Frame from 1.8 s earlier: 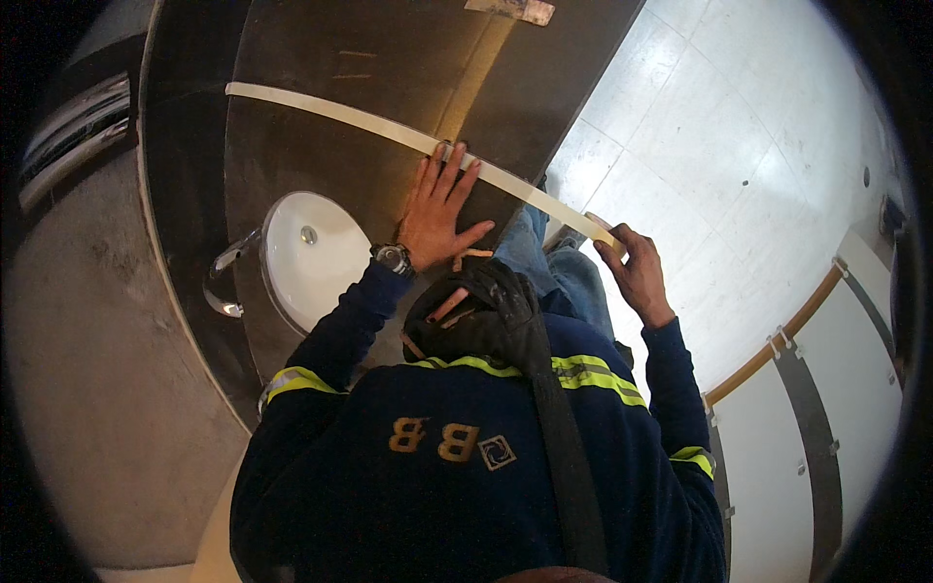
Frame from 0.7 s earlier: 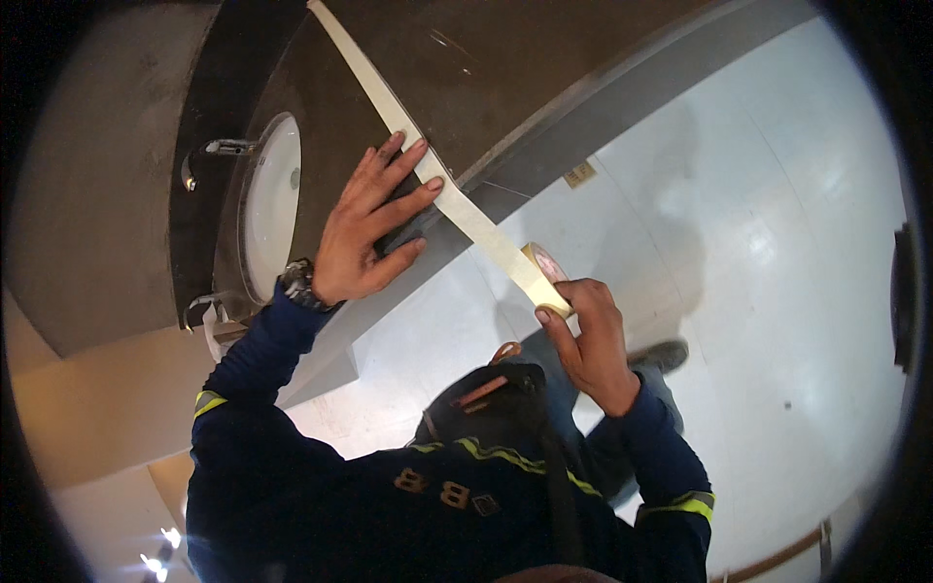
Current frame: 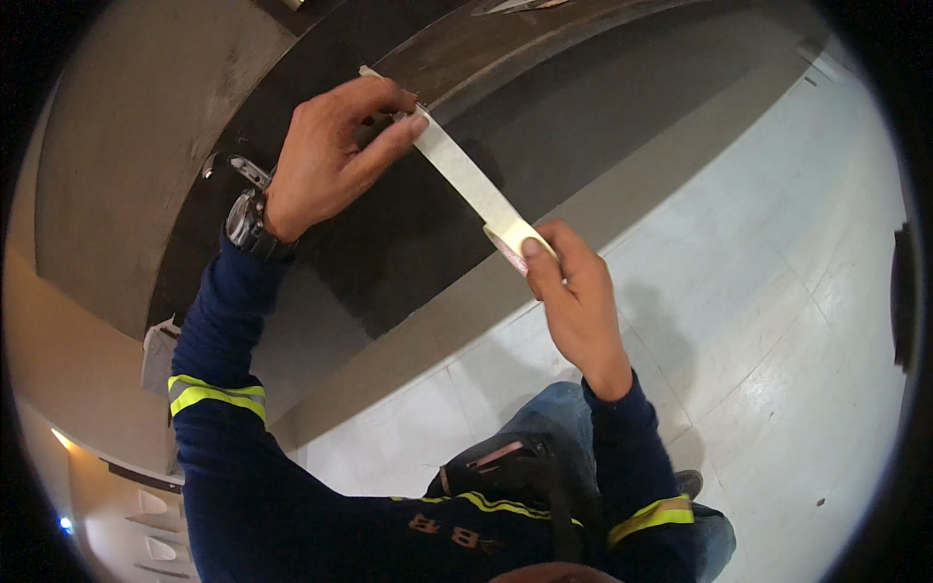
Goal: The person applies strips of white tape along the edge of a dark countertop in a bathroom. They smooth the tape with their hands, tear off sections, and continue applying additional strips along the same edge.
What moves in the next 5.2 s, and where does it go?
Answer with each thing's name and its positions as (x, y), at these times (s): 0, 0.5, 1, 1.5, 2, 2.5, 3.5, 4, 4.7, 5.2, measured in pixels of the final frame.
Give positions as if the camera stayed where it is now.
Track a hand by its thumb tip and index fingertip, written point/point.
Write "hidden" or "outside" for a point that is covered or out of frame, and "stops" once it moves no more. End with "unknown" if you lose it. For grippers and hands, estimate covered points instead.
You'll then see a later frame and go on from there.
roll of masking tape: (518, 251) (534, 274) (527, 271) (530, 269) (531, 275) (521, 279) (532, 271) (512, 263) (506, 262) (515, 263)
strip of white masking tape: (434, 143) (440, 152) (441, 166) (449, 175) (450, 176) (448, 176) (454, 177) (434, 183) stops
left hand: (407, 125)/(407, 108) (422, 130)/(406, 105) (417, 134)/(404, 104) (418, 137)/(406, 106) (414, 130)/(401, 109) (416, 130)/(400, 107) (409, 128)/(393, 107) (389, 129)/(369, 98) (367, 131)/(348, 98) (392, 148)/(366, 111)
right hand: (519, 247)/(521, 252) (525, 269)/(522, 269) (526, 285)/(525, 280) (523, 283)/(526, 277) (517, 280)/(521, 270) (507, 287)/(511, 275) (526, 264)/(524, 270) (503, 256)/(503, 261) (496, 254)/(499, 261) (502, 250)/(505, 252)

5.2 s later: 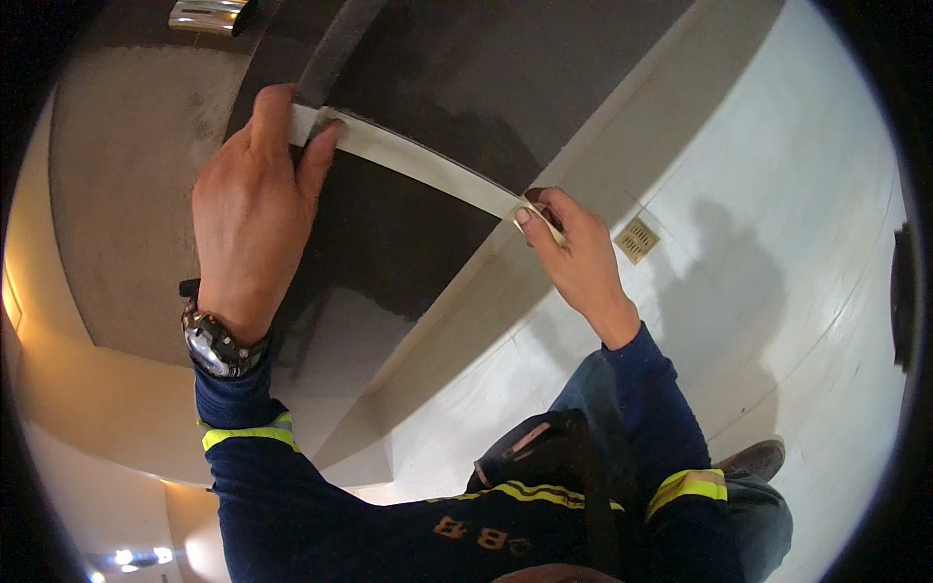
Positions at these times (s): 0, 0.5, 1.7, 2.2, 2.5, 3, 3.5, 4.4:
roll of masking tape: (541, 222) (543, 208) (543, 207) (542, 200) (541, 205) stops
strip of white masking tape: (401, 154) (380, 109) (416, 130) (408, 131) (414, 132) (423, 126) (425, 128) (398, 109)
left hand: (334, 132)/(290, 105) (457, 224)/(428, 113) (361, 102)/(323, 90) (339, 99)/(312, 68) (339, 105)/(314, 68) (367, 95)/(333, 65) (433, 207)/(400, 120) (485, 238)/(485, 139)
right hand: (520, 210)/(529, 210) (528, 195)/(542, 193) (537, 206)/(530, 183) (526, 197)/(527, 186) stops

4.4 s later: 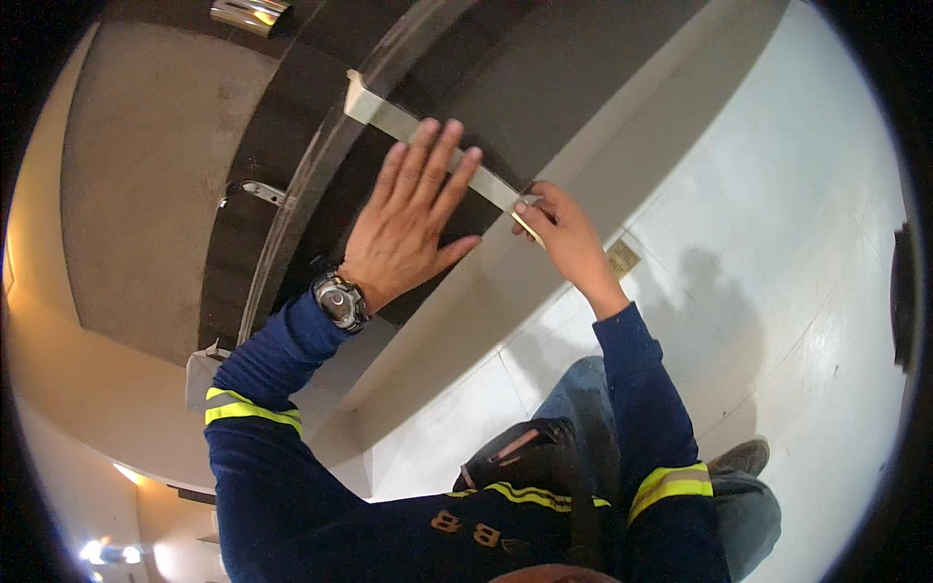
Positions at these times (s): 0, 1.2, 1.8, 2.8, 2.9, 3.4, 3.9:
roll of masking tape: (529, 220) (675, 194) (664, 90) (376, 9) (405, 24) (497, 90) (434, 79)
strip of white masking tape: hidden hidden hidden (303, 15) (310, 41) (382, 59) (363, 72)
left hand: (476, 243)/(479, 152) (509, 290)/(532, 239) outside (314, 30)/(320, 34) (323, 50)/(327, 55) (373, 69)/(375, 67) (374, 82)/(382, 76)
right hand: (517, 205)/(517, 199) (675, 157)/(669, 158) outside (241, 14)/outside (223, 24)/outside (369, 58)/(395, 33) (289, 59)/(338, 33)

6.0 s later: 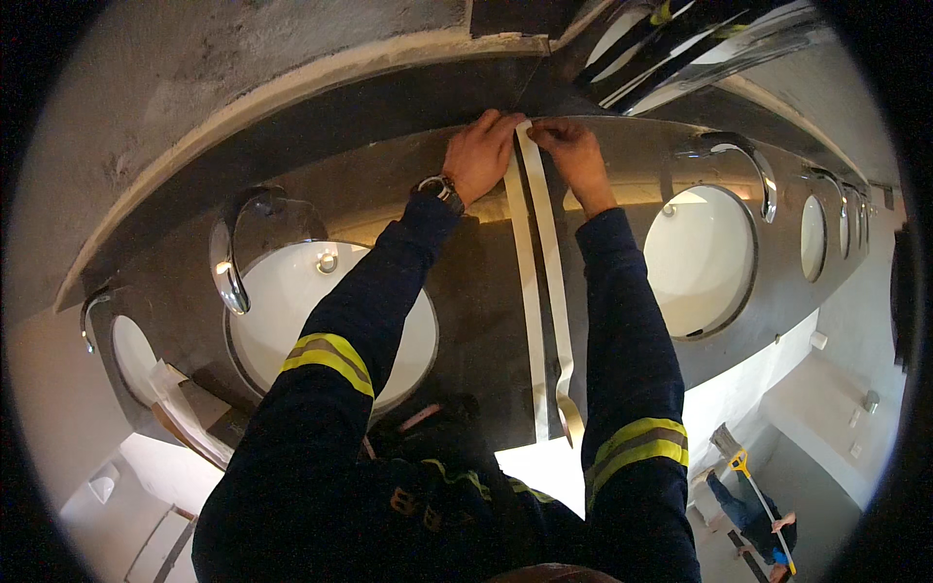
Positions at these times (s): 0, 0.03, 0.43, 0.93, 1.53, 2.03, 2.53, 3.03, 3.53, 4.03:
left hand: (507, 135)/(518, 115) (506, 135)/(518, 115) (497, 134)/(500, 120) (498, 147)/(502, 126) (493, 140)/(498, 113) (494, 136)/(497, 118) (496, 139)/(499, 115) (496, 139)/(501, 117) (499, 138)/(500, 115) (558, 234)/(559, 215)
right hand: (532, 132)/(534, 127) (531, 132)/(533, 126) (523, 116)/(527, 115) (529, 116)/(534, 116) (525, 115)/(528, 114) stops

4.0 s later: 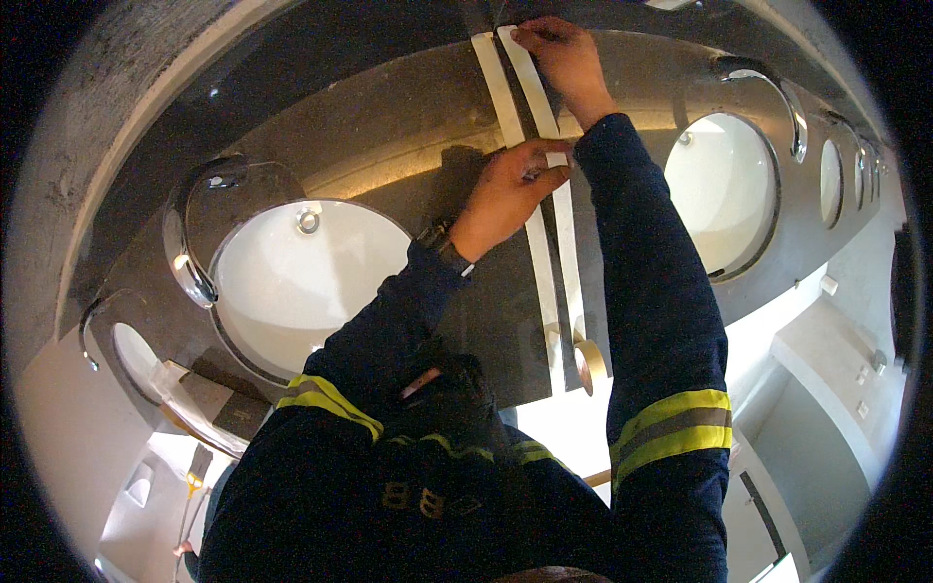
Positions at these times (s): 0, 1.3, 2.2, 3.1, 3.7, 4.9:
strip of white masking tape: (563, 208) (553, 214) (554, 216) (555, 213) (564, 212) (544, 202)
left hand: (565, 171)/(564, 148) (544, 174)/(551, 161) (544, 180)/(551, 163) (548, 180)/(551, 163) (554, 186)/(552, 159) (485, 81)/(498, 53)

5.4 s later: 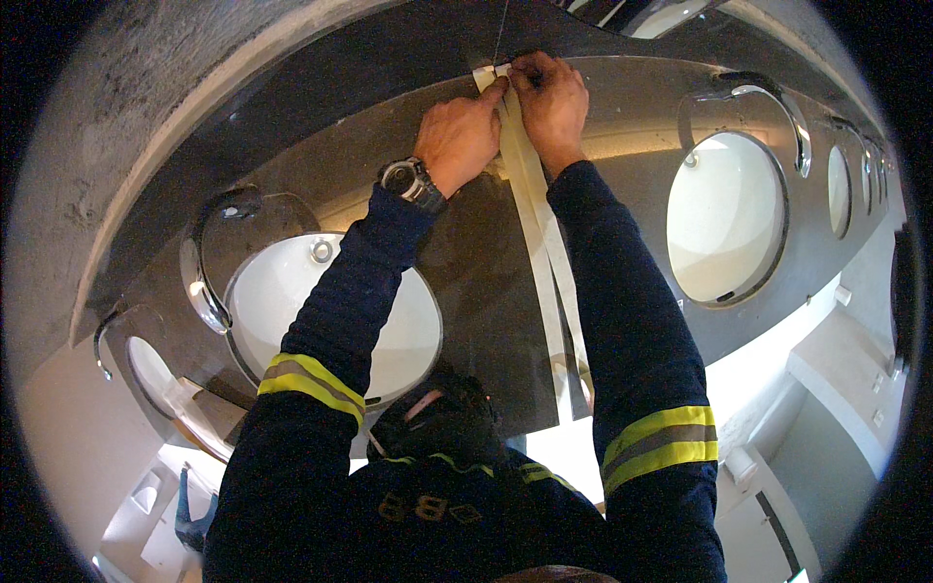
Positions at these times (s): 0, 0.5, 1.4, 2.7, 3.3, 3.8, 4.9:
left hand: (491, 114)/(499, 84) (492, 119)/(498, 85) (497, 120)/(501, 85) (537, 144)/(543, 142) (540, 145)/(543, 147) (537, 144)/(542, 146) (530, 152)/(540, 153)

